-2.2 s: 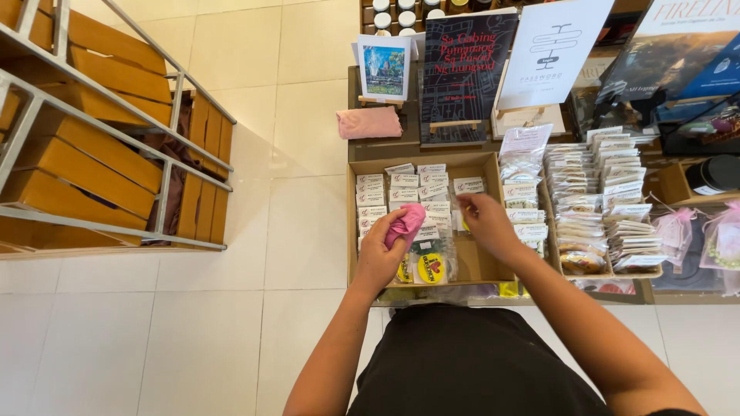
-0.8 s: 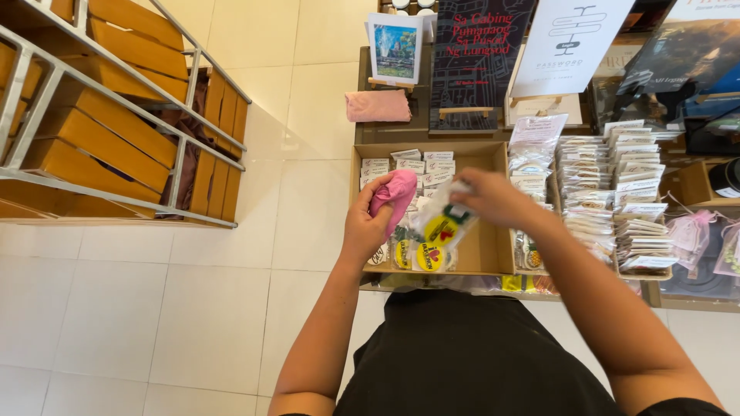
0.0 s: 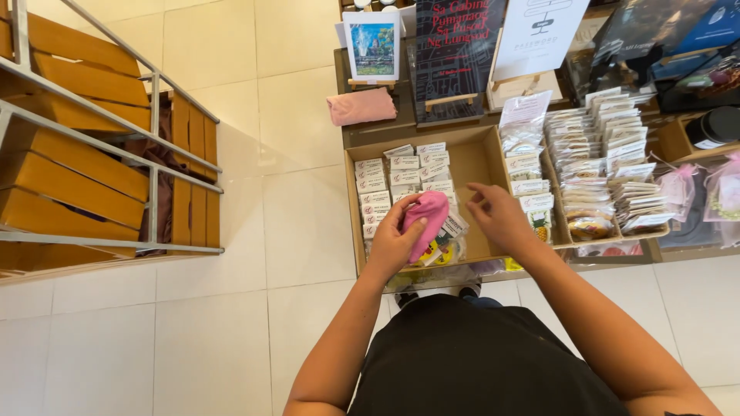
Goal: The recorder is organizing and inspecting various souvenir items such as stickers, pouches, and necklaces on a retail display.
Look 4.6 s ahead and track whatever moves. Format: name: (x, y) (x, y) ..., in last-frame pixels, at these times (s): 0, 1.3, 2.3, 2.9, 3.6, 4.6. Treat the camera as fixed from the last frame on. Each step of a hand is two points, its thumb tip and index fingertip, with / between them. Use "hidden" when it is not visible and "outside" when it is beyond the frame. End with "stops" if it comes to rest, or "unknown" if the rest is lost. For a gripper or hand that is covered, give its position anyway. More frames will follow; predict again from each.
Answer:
bright pink cleaning cloth: (427, 220) (489, 143) (503, 187) (529, 236) (442, 266) (408, 275)
left hand: (423, 222)/(419, 197) (486, 143)/(479, 130) (505, 202)/(500, 201) (511, 239)/(521, 232) (437, 266)/(435, 255) (398, 263)/(406, 258)
right hand: (469, 206)/(469, 186) (535, 189)/(530, 167) (534, 189)/(530, 168) (528, 199)/(529, 182) (464, 268)/(455, 251) (455, 237)/(479, 219)

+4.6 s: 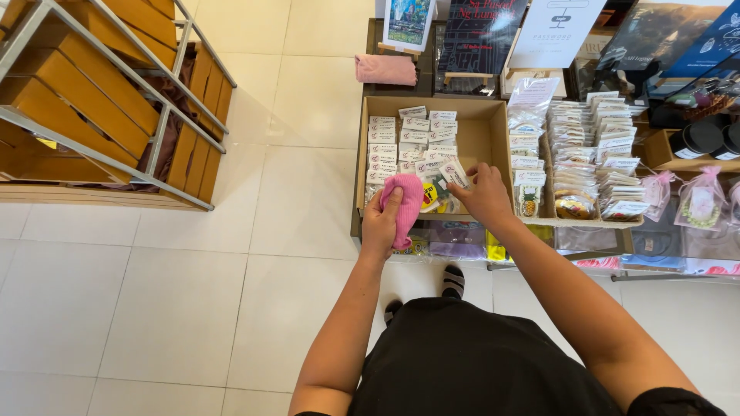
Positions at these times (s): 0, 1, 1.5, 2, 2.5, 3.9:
bright pink cleaning cloth: (404, 205) (416, 206) (552, 213) (643, 197) (673, 186) (455, 134)
yellow round sticker packet: (439, 187) (488, 188) (528, 229) (593, 226) (607, 220) (502, 144)
left hand: (397, 190)/(404, 191) (407, 192)/(412, 189) (534, 220)/(546, 200) (627, 212)/(642, 187) (654, 199)/(673, 178) (452, 127)/(453, 118)
right hand: (450, 187)/(473, 175) (509, 172)/(498, 170) (550, 206)/(533, 209) (618, 200)/(601, 193) (636, 197)/(623, 191) (522, 122)/(516, 123)

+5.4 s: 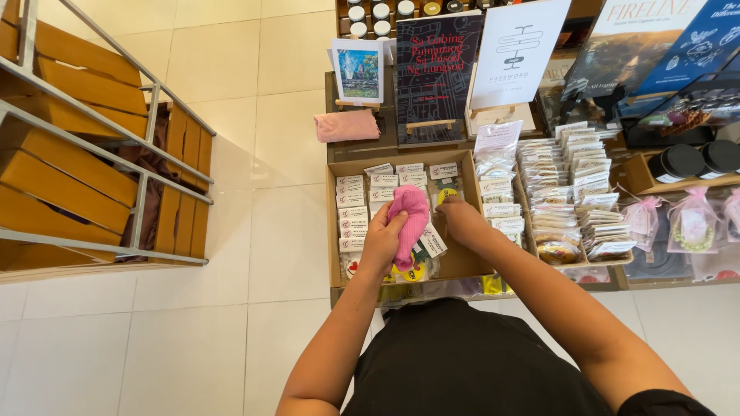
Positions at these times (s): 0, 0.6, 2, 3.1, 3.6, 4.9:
bright pink cleaning cloth: (409, 220) (400, 218) (401, 228) (539, 213) (545, 217) (527, 218)
yellow round sticker packet: (422, 248) (422, 248) (430, 244) (526, 220) (549, 221) (534, 213)
left hand: (403, 212)/(407, 202) (396, 211)/(398, 202) (395, 218)/(395, 210) (524, 231)/(534, 212) (533, 236)/(546, 221) (512, 235)/(525, 213)
right hand: (449, 218)/(437, 210) (444, 216)/(442, 208) (449, 225)/(450, 222) (549, 208)/(525, 205) (592, 203)/(547, 199) (552, 207)/(545, 201)

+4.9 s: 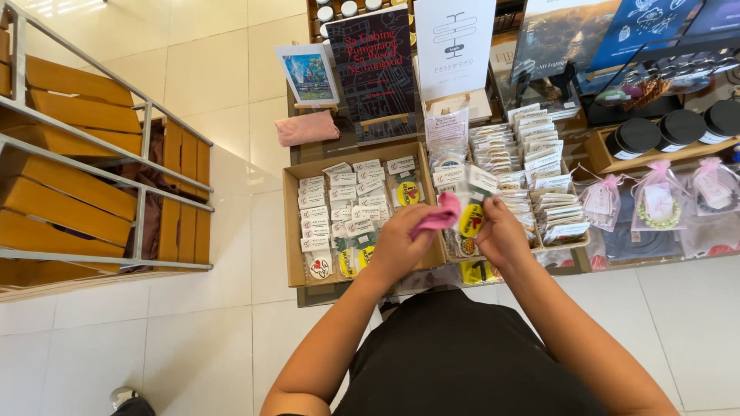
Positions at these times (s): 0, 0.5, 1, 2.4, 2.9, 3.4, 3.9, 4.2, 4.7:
bright pink cleaning cloth: (442, 214) (449, 219) (438, 212) (327, 211) (348, 213) (354, 225) (333, 216) (325, 230) (333, 221)
yellow round sticker packet: (474, 206) (463, 223) (451, 234) (394, 196) (403, 195) stops
yellow round sticker packet: (367, 248) (367, 248) (367, 248) (367, 248) (367, 248) (367, 248) (367, 248) (367, 248) (381, 235)
left hand: (430, 231)/(439, 209) (444, 232)/(449, 212) (429, 230)/(432, 207) (323, 208)/(330, 199) (344, 210)/(350, 200) (351, 221)/(356, 212) (326, 210)/(327, 200) (318, 225)/(319, 215) (328, 218)/(329, 209)
right hand: (489, 198)/(482, 194) (465, 200)/(449, 205) (453, 212)/(430, 215) (400, 204)/(397, 184) (403, 238)/(399, 217) (401, 234)/(390, 211) (379, 247)/(386, 244) (370, 246)/(381, 244) (393, 223)/(395, 223)

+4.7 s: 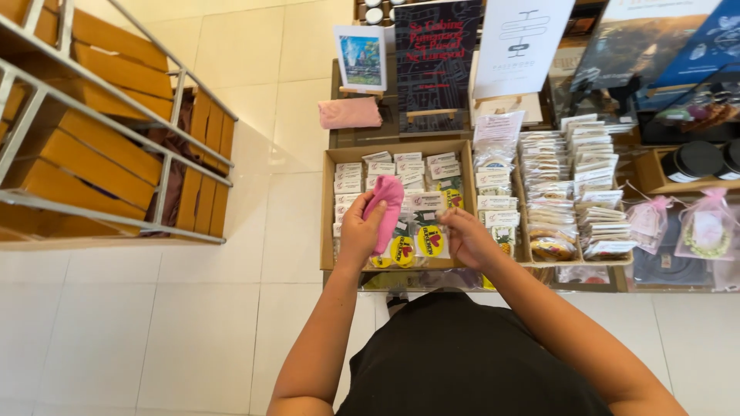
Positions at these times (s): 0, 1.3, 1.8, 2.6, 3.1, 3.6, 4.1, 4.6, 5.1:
bright pink cleaning cloth: (386, 207) (577, 232) (631, 232) (717, 269) (601, 242) (604, 265) (540, 223) (478, 206) (394, 195)
yellow round sticker packet: (429, 228) (563, 236) (601, 252) (642, 262) (614, 244) (579, 237) (534, 244) (497, 220) (441, 215)
left hand: (383, 202)/(382, 194) (574, 240)/(576, 217) (621, 241)/(631, 226) (689, 270)/(718, 253) (600, 247)/(611, 229) (590, 278)/(605, 256) (530, 236)/(539, 218) (464, 211)/(471, 197) (393, 189)/(397, 182)
right hand: (445, 217)/(447, 217) (581, 243)/(578, 219) (623, 261)/(617, 235) (682, 265)/(667, 241) (644, 243)/(635, 234) (596, 230)/(558, 224) (563, 222)/(518, 218) (519, 204)/(485, 203) (447, 212)/(447, 198)

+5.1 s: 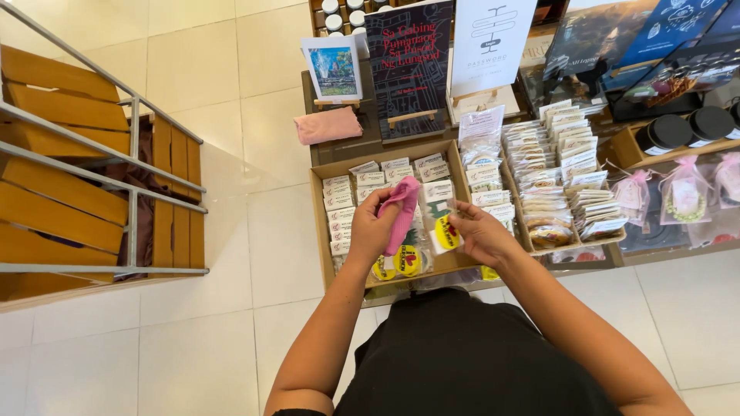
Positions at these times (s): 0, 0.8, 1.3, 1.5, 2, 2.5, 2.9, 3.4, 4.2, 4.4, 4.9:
bright pink cleaning cloth: (400, 208) (390, 205) (391, 210) (392, 212) (404, 215) (453, 233) (479, 244) (502, 266) (418, 272) (387, 267) (353, 254)
yellow round sticker packet: (443, 220) (437, 206) stops
left hand: (399, 202)/(401, 194) (387, 198)/(390, 190) (387, 203)/(391, 195) (389, 204)/(392, 197) (401, 206)/(403, 199) (441, 217)/(441, 228) (474, 241)/(465, 218) (499, 258)/(492, 237) (422, 264)/(424, 251) (374, 248)/(382, 256) (332, 233)/(353, 235)
right hand: (452, 216)/(448, 202) (454, 221)/(438, 201) (443, 235)/(426, 214) (444, 236)/(432, 216) (438, 221)/(435, 205) (463, 228)/(451, 225) (483, 250)/(481, 213) (499, 270)/(481, 250) (434, 262)/(416, 269) (410, 253)/(401, 254) (408, 231)/(419, 225)

